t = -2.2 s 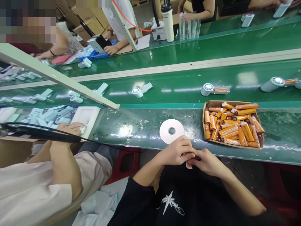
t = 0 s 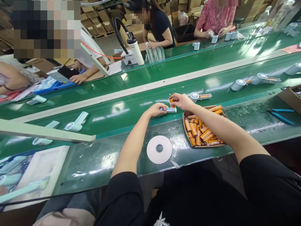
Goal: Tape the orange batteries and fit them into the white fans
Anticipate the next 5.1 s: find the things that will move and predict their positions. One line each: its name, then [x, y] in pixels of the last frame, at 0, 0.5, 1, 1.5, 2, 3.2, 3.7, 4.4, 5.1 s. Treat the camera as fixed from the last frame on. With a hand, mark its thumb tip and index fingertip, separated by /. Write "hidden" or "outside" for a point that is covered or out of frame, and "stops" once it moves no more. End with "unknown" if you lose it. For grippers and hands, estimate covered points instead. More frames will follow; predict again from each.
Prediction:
white tape roll: [159, 149] [159, 149] [159, 149] [159, 149] [161, 151] [172, 141] [171, 141] [161, 143] [158, 148]
orange battery: [172, 102] [176, 103] [178, 105] [176, 105] [182, 99] stops
orange battery: hidden hidden hidden hidden hidden hidden [187, 156] [187, 156] [198, 151]
white handheld fan: [168, 110] [172, 110] [174, 109] [173, 106] [177, 103] stops
left hand: [166, 113]/[164, 113] [171, 113]/[168, 111] [175, 102]/[173, 103] unknown
right hand: [171, 105]/[169, 100] [173, 103]/[172, 98] [179, 108]/[174, 105] [177, 107]/[173, 106] [231, 140]/[228, 141] [195, 119]/[192, 117] [191, 138]/[188, 136] [193, 149]/[190, 145] [195, 156]/[190, 151]

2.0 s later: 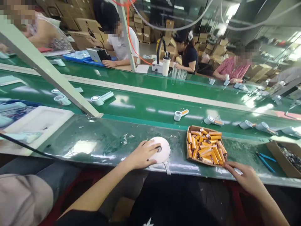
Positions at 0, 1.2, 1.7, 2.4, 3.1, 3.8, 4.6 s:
white tape roll: [159, 149] [174, 143] [171, 144] [162, 143] [159, 145] [168, 153] [174, 159]
orange battery: hidden hidden [187, 159] [187, 159] [196, 158] [202, 156] [202, 157]
left hand: [156, 159]/[162, 148] [170, 157]/[173, 146] [168, 156]/[172, 147] [164, 157]/[165, 149] [164, 162]/[165, 153] [167, 165]/[172, 157] [171, 166]/[180, 163]
right hand: [223, 161]/[219, 162] [197, 134]/[195, 131] [189, 148]/[187, 146] [190, 157]/[189, 153] [193, 162]/[188, 157] [203, 158]/[196, 152] [209, 155]/[197, 152]

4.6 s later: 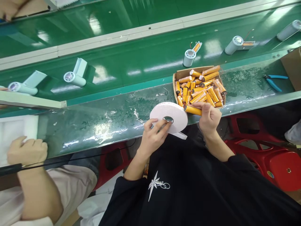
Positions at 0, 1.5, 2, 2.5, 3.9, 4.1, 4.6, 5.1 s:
white tape roll: [168, 118] [166, 114] [147, 116] [147, 117] [147, 116] [146, 114] [145, 97] [157, 101]
orange battery: [193, 110] [200, 100] hidden hidden [177, 56] stops
white handheld fan: [77, 75] [77, 75] [77, 75] [126, 56] [169, 52] stops
left hand: [165, 127]/[172, 122] [174, 128]/[174, 118] [144, 117]/[140, 106] [126, 71]/[128, 69] [152, 116]/[152, 106] [146, 127]/[147, 116] [155, 113]/[146, 101] [165, 116]/[159, 106]
right hand: [203, 105]/[189, 105] [197, 102]/[194, 95] unknown

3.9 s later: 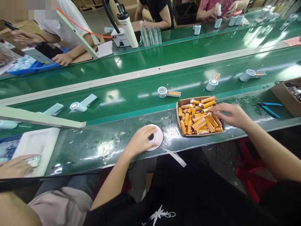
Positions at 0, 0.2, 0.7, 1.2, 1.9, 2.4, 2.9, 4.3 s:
white tape roll: [151, 137] [151, 135] [152, 120] [162, 124] [177, 133] [172, 130] [173, 125] [179, 150]
orange battery: hidden hidden hidden hidden [194, 120] [195, 127] [201, 126] [231, 107]
left hand: [156, 138]/[157, 128] [150, 148]/[152, 137] [160, 135]/[152, 125] [168, 138]/[164, 129] [177, 146]/[179, 137] [168, 142]/[176, 135] [170, 138]/[176, 131] [172, 157]/[176, 148]
right hand: [211, 112]/[207, 112] [217, 128]/[214, 127] [181, 149]/[181, 142] [188, 106]/[188, 106] [199, 128]/[195, 131] [198, 141]/[199, 129] [197, 130]/[195, 117] [219, 115]/[221, 104]

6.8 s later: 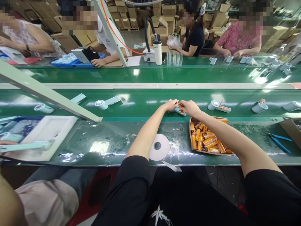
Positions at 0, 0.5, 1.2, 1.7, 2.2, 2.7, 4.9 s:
white tape roll: [158, 146] [158, 146] [158, 146] [165, 140] [159, 137] [174, 143] [164, 142]
orange battery: [182, 108] [185, 107] [215, 107] stops
orange battery: hidden hidden hidden hidden hidden [219, 125] [252, 128]
white handheld fan: [178, 110] [181, 110] [190, 109] stops
white handheld fan: [106, 102] [106, 102] [106, 102] [106, 102] [106, 102] [106, 102] [162, 105]
left hand: [179, 106]/[177, 106] [181, 106]/[179, 106] [176, 122]/[177, 117] [167, 154]/[167, 144] [164, 149]/[162, 140] [176, 158]/[176, 146] [161, 107]/[160, 106]
right hand: [180, 109]/[178, 106] [184, 109]/[182, 106] [209, 122]/[207, 118] [218, 153]/[215, 147] [200, 139]/[198, 136] [213, 124]/[212, 117] [231, 126]/[245, 114]

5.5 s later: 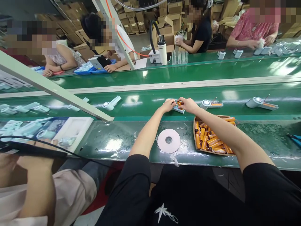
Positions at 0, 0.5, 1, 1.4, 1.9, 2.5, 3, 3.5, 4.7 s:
white tape roll: [169, 141] [169, 141] [171, 141] [174, 138] [181, 141] [188, 146] [192, 148] [190, 146] [173, 136]
orange battery: [180, 104] [180, 108] [190, 111] stops
orange battery: hidden hidden hidden hidden hidden [223, 146] [233, 143] [225, 144] [184, 161]
white handheld fan: [176, 108] [177, 107] [184, 109] stops
left hand: [176, 103]/[174, 106] [177, 102]/[177, 102] [164, 151]/[167, 143] [170, 147]/[171, 139] unknown
right hand: [179, 107]/[177, 102] [180, 111]/[179, 106] [219, 163]/[215, 159] [180, 174]/[182, 176] [216, 142]/[209, 138] [215, 152]/[220, 151] [230, 144]/[229, 138] [217, 147]/[214, 142] [182, 170]/[181, 166]

